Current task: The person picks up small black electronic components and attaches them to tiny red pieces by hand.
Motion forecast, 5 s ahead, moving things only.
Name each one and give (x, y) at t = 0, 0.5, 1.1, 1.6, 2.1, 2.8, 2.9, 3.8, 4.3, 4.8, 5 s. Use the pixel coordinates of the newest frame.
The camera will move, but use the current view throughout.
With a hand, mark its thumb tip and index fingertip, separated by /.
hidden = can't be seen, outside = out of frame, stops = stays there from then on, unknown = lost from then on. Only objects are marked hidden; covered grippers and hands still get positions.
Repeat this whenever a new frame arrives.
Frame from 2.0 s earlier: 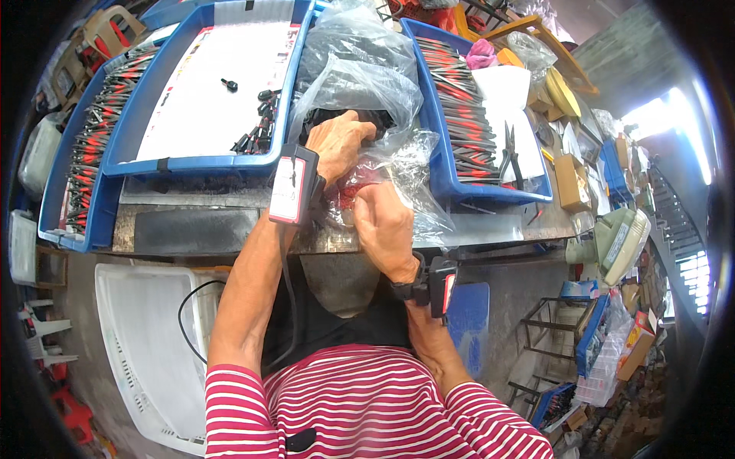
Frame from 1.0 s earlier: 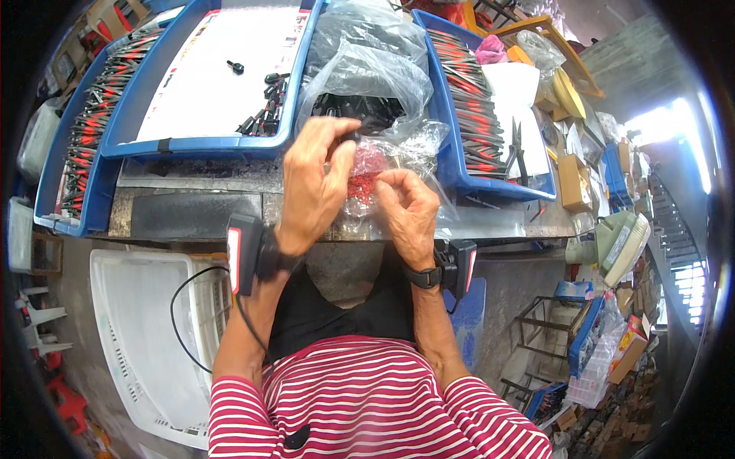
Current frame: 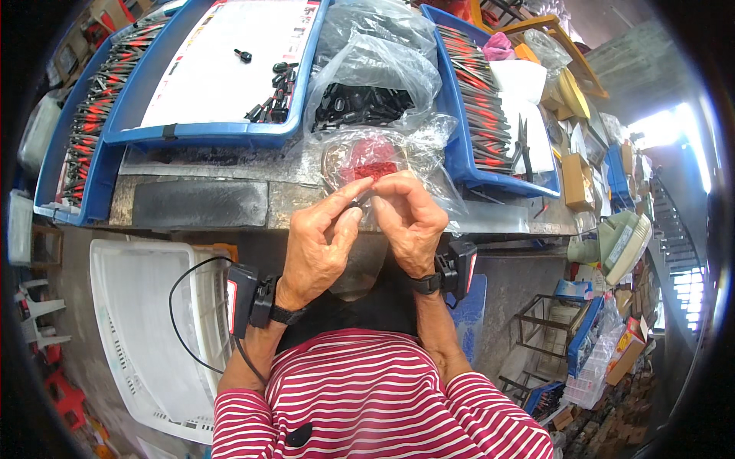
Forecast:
small black component: (361, 199) (357, 199) (359, 191) (353, 210) (349, 226) (228, 82) (232, 81) hidden hidden hidden hidden
small black component: hidden hidden hidden hidden hidden hidden hidden hidden (352, 112) (370, 192) (372, 192)
left hand: (355, 213)/(365, 181) (359, 209)/(368, 179) (353, 201)/(357, 176) (346, 213)/(360, 197) (341, 230)/(338, 220) (240, 92)/(237, 80) (234, 86)/(232, 74) (371, 120)/(370, 112) (356, 116)/(352, 103) (361, 200)/(363, 187) (367, 202)/(367, 190)
right hand: (375, 201)/(377, 189) (371, 198)/(374, 185) (371, 197)/(374, 182) (377, 205)/(373, 197) (368, 225)/(366, 215) (386, 189)/(386, 182) (382, 188)/(383, 182) (377, 182)/(380, 178) (385, 178)/(386, 175) (390, 174)/(385, 175) (392, 177)/(386, 174)

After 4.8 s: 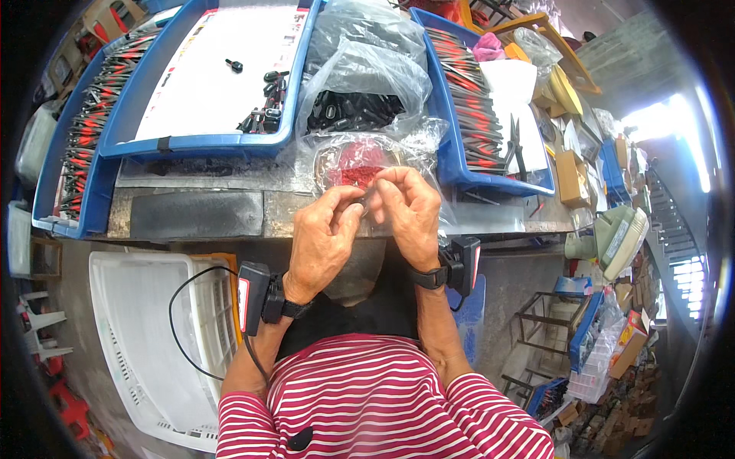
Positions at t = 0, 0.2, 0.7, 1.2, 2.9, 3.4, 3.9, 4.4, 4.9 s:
small black component: (364, 199) (366, 198) (367, 199) (364, 200) (368, 210) (364, 236) (365, 249) (369, 268) (368, 255)
left hand: (355, 207)/(357, 194) (361, 209)/(361, 197) (359, 210)/(360, 199) (361, 213)/(360, 191) (359, 216)/(362, 194) (348, 241)/(362, 222) (344, 259)/(363, 243) (361, 277)/(357, 267) (361, 262)/(358, 252)
right hand: (383, 180)/(378, 181) (385, 183)/(380, 180) (385, 188)/(378, 184) (376, 194)/(375, 184) (376, 202)/(377, 196) (377, 229)/(374, 225) (372, 250)/(372, 247) (379, 264)/(379, 260) (374, 254)/(372, 246)

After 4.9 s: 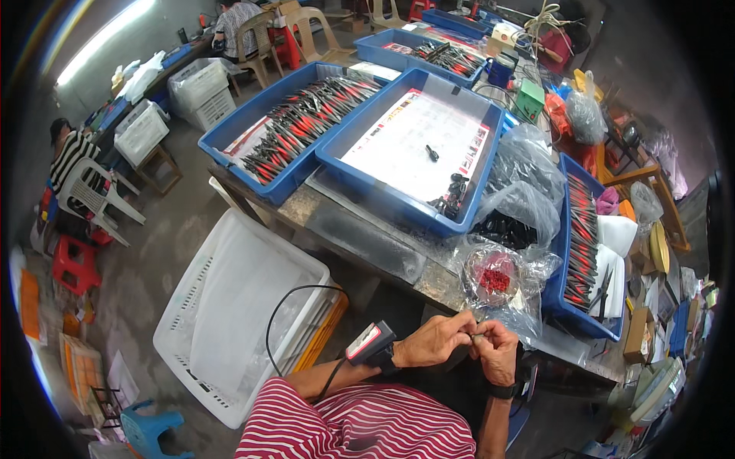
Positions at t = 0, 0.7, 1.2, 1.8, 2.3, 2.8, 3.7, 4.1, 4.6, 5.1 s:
small black component: (473, 335) (454, 187) hidden hidden hidden hidden hidden hidden hidden hidden
left hand: (469, 336)/(470, 328) (449, 194)/(451, 183) (470, 191)/(481, 184) (500, 239)/(501, 232) (503, 241)/(508, 230) (503, 236)/(506, 225) (493, 293)/(498, 283) (488, 294)/(498, 276) stops
right hand: (476, 338)/(477, 331) (493, 298)/(495, 293) (487, 289)/(495, 287) (497, 286)/(501, 288) (507, 287)/(510, 289) (509, 290)/(509, 287) (507, 285)/(506, 283) (505, 288)/(504, 285) (501, 292)/(501, 284) (501, 298)/(503, 283)

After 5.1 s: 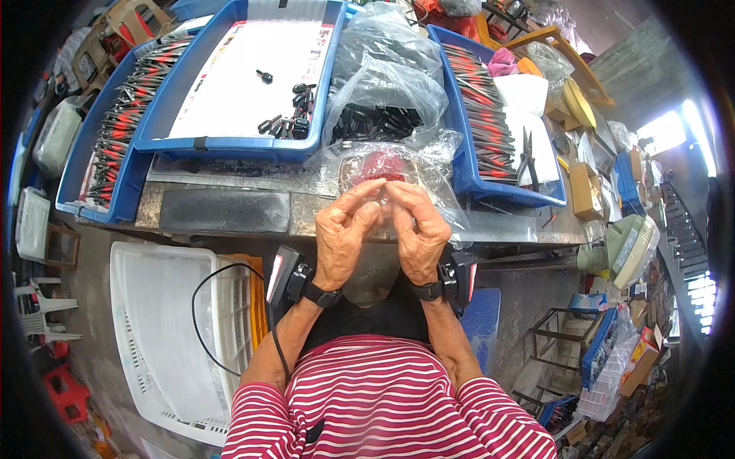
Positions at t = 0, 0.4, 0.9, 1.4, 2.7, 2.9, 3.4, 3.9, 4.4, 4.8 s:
small black component: (380, 197) (379, 201) (378, 206) (376, 216) (376, 219) (375, 218) (376, 212) (371, 220) (372, 235) (375, 245)
left hand: (379, 206)/(380, 180) (376, 206)/(378, 183) (373, 214)/(377, 192) (367, 226)/(376, 206) (376, 226)/(383, 203) (373, 226)/(381, 206) (371, 221)/(375, 200) (371, 228)/(372, 208) (366, 241)/(367, 227) (371, 248)/(372, 240)
right hand: (397, 204)/(391, 187) (387, 215)/(387, 191) (395, 208)/(393, 196) (394, 210)/(390, 202) (389, 215)/(389, 208) (386, 215)/(388, 211) (385, 213)/(389, 206) (394, 218)/(391, 212) (391, 232)/(390, 225) (386, 244)/(384, 235)

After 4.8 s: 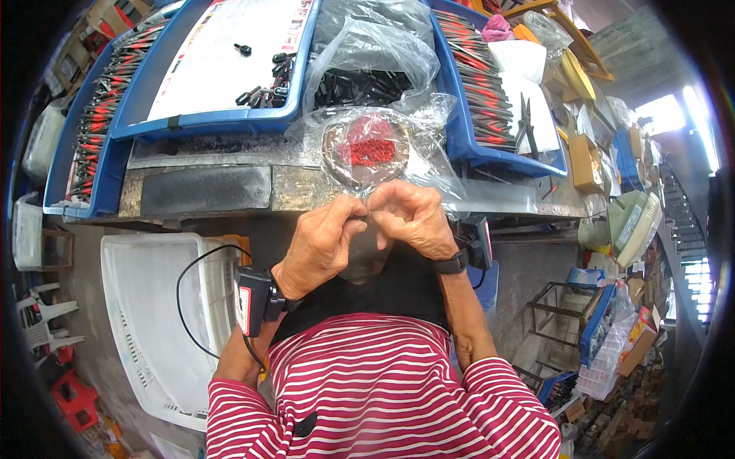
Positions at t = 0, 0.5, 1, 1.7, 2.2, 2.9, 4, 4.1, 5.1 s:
small black component: (363, 218) (299, 116) (264, 79) hidden hidden hidden hidden hidden hidden
small black component: hidden hidden hidden hidden (338, 73) (367, 169) (374, 177) (374, 178) (370, 171)
left hand: (359, 221)/(360, 212) (303, 125)/(302, 110) (254, 78)/(255, 72) (331, 98)/(337, 80) (343, 99)/(350, 80) (365, 170)/(356, 164) (372, 185)/(369, 171) (372, 186)/(370, 171) (363, 176)/(369, 165)
right hand: (375, 216)/(372, 207) (385, 168)/(385, 158) (385, 176)/(381, 166) (383, 169)/(385, 163) (392, 164)/(395, 160) (394, 161)/(387, 158) (381, 179)/(384, 168) (383, 179)/(385, 167) (374, 200)/(378, 170)

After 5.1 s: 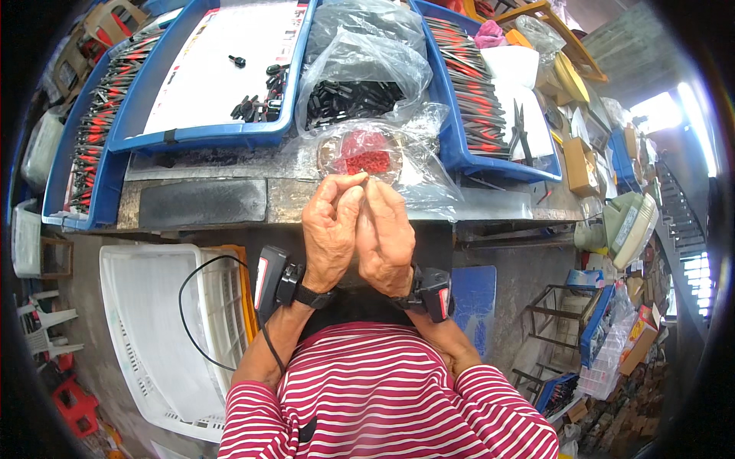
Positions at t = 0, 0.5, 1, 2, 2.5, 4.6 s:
small black component: (364, 182) (372, 200) (361, 214) (367, 209) (242, 76) hidden
left hand: (358, 187)/(363, 176) (368, 201)/(371, 195) (359, 221)/(352, 206) (363, 216)/(356, 201) (249, 75)/(246, 73) (326, 120)/(324, 115)
right hand: (369, 211)/(372, 182) (395, 200)/(388, 192) (384, 211)/(380, 202) (375, 213)/(369, 201) (371, 172)/(370, 166) (383, 163)/(391, 163)

